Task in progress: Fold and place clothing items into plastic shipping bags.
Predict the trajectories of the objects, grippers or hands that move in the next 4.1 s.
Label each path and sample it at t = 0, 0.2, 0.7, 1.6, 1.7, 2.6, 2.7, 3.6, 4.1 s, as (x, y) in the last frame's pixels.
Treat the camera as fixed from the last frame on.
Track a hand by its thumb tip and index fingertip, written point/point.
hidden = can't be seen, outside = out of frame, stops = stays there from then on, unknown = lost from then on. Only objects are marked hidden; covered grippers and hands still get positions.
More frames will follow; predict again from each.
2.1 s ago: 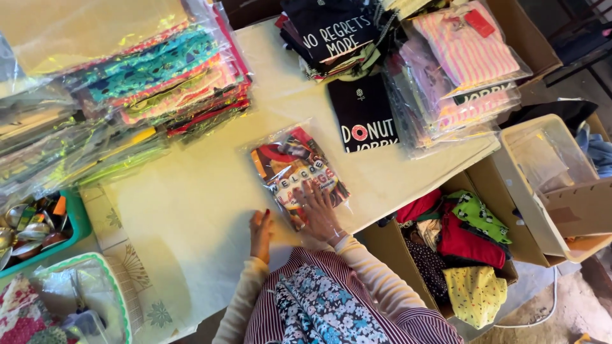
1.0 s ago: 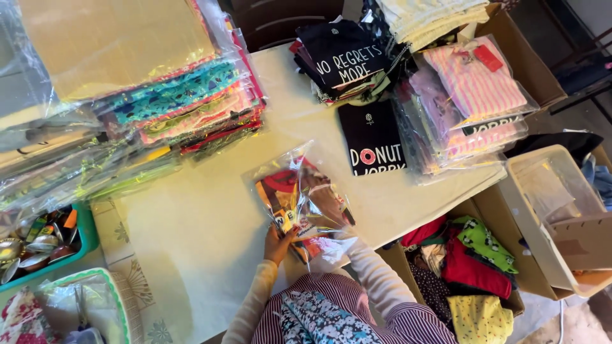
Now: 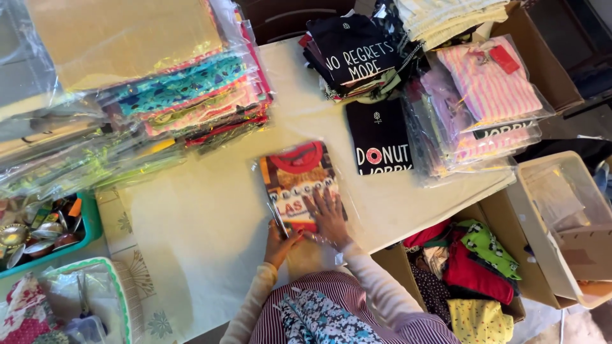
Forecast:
Las Vegas print T-shirt: (303, 188) (299, 184) (293, 187) (403, 223) (429, 206) (492, 84) (492, 82) (500, 72) (500, 72)
clear plastic bag: (305, 194) (300, 190) (295, 193) (404, 225) (430, 207) (493, 88) (493, 88) (502, 75) (502, 75)
left hand: (296, 230)/(285, 216) (294, 233)/(282, 217) (281, 247)/(273, 238) (313, 240)/(306, 228) (340, 224)/(335, 208) (448, 135)/(443, 139) (438, 134)/(436, 137) (361, 199)/(357, 191) (372, 201)/(367, 192)
right hand: (300, 232)/(306, 196) (301, 226)/(305, 192) (372, 231)/(370, 225) (453, 224)/(456, 214) (475, 210)/(480, 200) (515, 118)/(530, 111) (517, 124)/(533, 109) (534, 220)/(535, 221) (543, 228)/(545, 225)

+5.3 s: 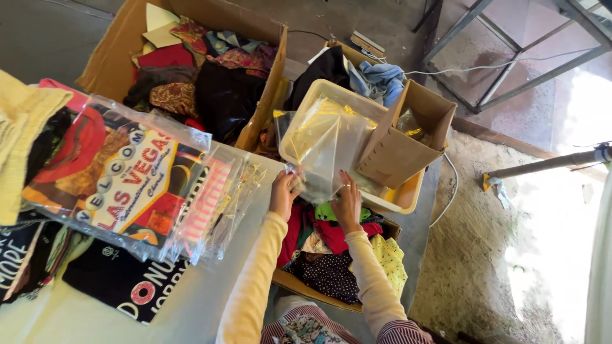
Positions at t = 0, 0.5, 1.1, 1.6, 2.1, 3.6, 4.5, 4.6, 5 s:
black Donut Worry T-shirt: (126, 275) (126, 275) (126, 275) (126, 275) (121, 279) outside outside outside outside
clear plastic bag: (320, 153) (230, 253) outside outside outside outside outside outside outside
left hand: (292, 173)/(297, 171) (197, 302)/(197, 278) outside outside outside outside outside outside outside
right hand: (333, 197)/(340, 171) (278, 270)/(277, 242) outside outside (155, 284)/(141, 280) (203, 331)/(196, 312) outside/(213, 328) outside outside

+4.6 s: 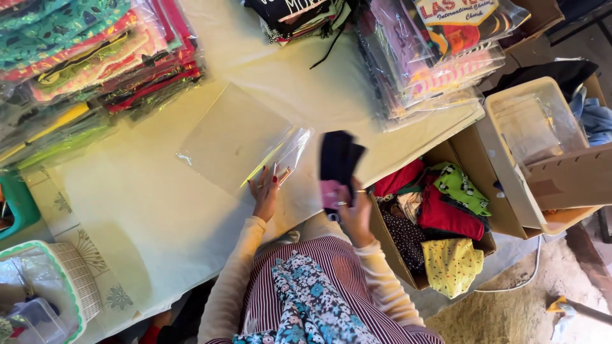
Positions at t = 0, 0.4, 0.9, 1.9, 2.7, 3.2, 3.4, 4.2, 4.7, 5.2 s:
black Donut Worry T-shirt: (338, 174) (308, 185) (304, 182) (295, 157) (285, 168) (277, 175) (276, 169) (304, 175) (300, 178) (296, 182)
clear plastic bag: (244, 141) (230, 166) (253, 162) (275, 162) (276, 165) (267, 172) (267, 167) (292, 170) (288, 174) (289, 177)
left hand: (277, 181)/(281, 169) (263, 184)/(272, 186) (291, 192)/(293, 193) (316, 215)/(309, 217) (313, 219)/(317, 211) (317, 225)/(326, 212) (317, 226)/(323, 216) (229, 192)/(224, 185) (262, 192)/(263, 191) (257, 192)/(259, 194)
right hand: (341, 188)/(350, 175) (321, 199)/(313, 185) (310, 192)/(306, 177) (293, 181)/(301, 162) (297, 194)/(292, 179) (276, 188)/(274, 171) (264, 199)/(256, 171) (274, 166)/(278, 162) (276, 171)/(278, 163) (274, 189)/(272, 162)

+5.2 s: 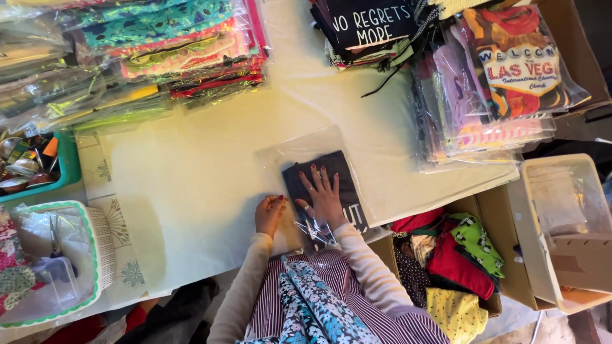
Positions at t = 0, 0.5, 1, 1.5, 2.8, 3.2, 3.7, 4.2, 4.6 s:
black Donut Worry T-shirt: (324, 197) (330, 187) (327, 183) (326, 182) (292, 160) (297, 158) (288, 146) (283, 139) (282, 137)
clear plastic bag: (316, 189) (319, 182) (317, 177) (321, 176) (286, 160) (291, 156) (289, 150) (285, 146) (286, 146)
left hand: (281, 197)/(282, 199) (278, 197)/(281, 198) (293, 201)/(291, 201) (287, 194)/(290, 197) (289, 219)/(282, 209) (312, 213)/(319, 192) (324, 210)/(333, 195) (318, 208)/(329, 189) (313, 200)/(311, 177)
right hand: (300, 198)/(304, 172) (291, 186)/(306, 157) (297, 162)/(308, 160) (294, 176)/(300, 150) (278, 181)/(290, 147) (295, 191)/(298, 163) (289, 180)/(285, 154) (280, 180)/(277, 150) (294, 175)/(284, 157)

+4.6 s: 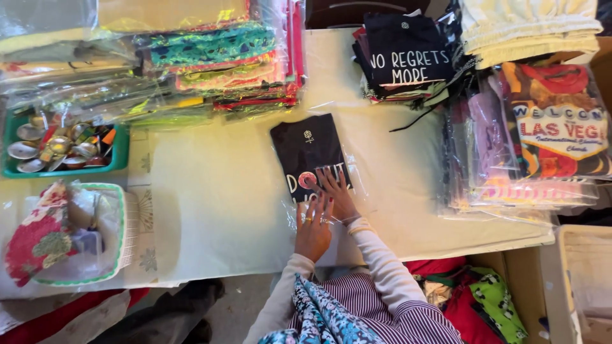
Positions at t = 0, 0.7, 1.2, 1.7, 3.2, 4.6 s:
black Donut Worry T-shirt: (311, 159) (317, 160) (334, 191) (345, 181) (334, 220) (555, 123)
clear plastic bag: (312, 167) (322, 167) (336, 193) (362, 203) (333, 213) outside
left hand: (328, 223)/(330, 200) (340, 237)/(345, 221) (311, 239)/(297, 229) (275, 202)/(283, 182) (284, 184)/(291, 184) (380, 135)/(411, 127)
right hand: (315, 196)/(309, 177) (331, 212)/(323, 192) (400, 227)/(401, 218) (427, 193)/(417, 176) (369, 180)/(363, 177) (559, 160)/(553, 133)

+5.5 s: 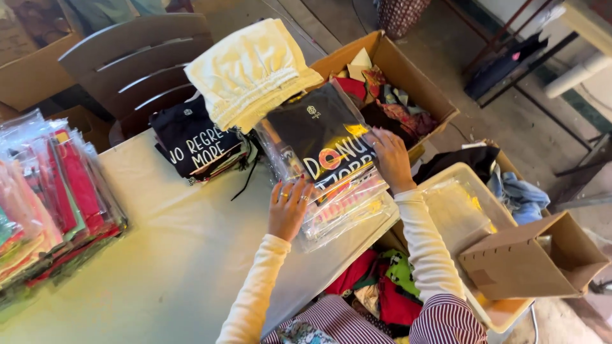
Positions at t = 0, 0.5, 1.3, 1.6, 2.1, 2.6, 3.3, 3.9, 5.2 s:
black Donut Worry T-shirt: (320, 139) (354, 123) stops
clear plastic bag: (320, 141) (354, 125) stops
clear plastic bag: hidden (434, 206) (471, 208) (487, 208) (301, 260) (198, 279) (190, 279) (159, 295) (204, 290)
black No Regrets T-shirt: (196, 137) (196, 137) (196, 137) (196, 137) (196, 137) (196, 137) (196, 137) (196, 137) (169, 220)
left hand: (303, 201)/(308, 185) (234, 302)/(218, 287) (250, 302)/(239, 288) (259, 296)/(246, 281) (279, 303)/(267, 263) (170, 324)/(176, 315) (151, 339)/(149, 336) (199, 322)/(194, 320) (209, 287)/(221, 275)
right hand: (378, 151)/(367, 135) (429, 227)/(442, 239) (482, 233)/(476, 236) (499, 248)/(497, 244) (302, 324)/(307, 314) (219, 309)/(223, 278) (206, 299)/(206, 261) (204, 312)/(202, 293) (201, 261)/(196, 252)

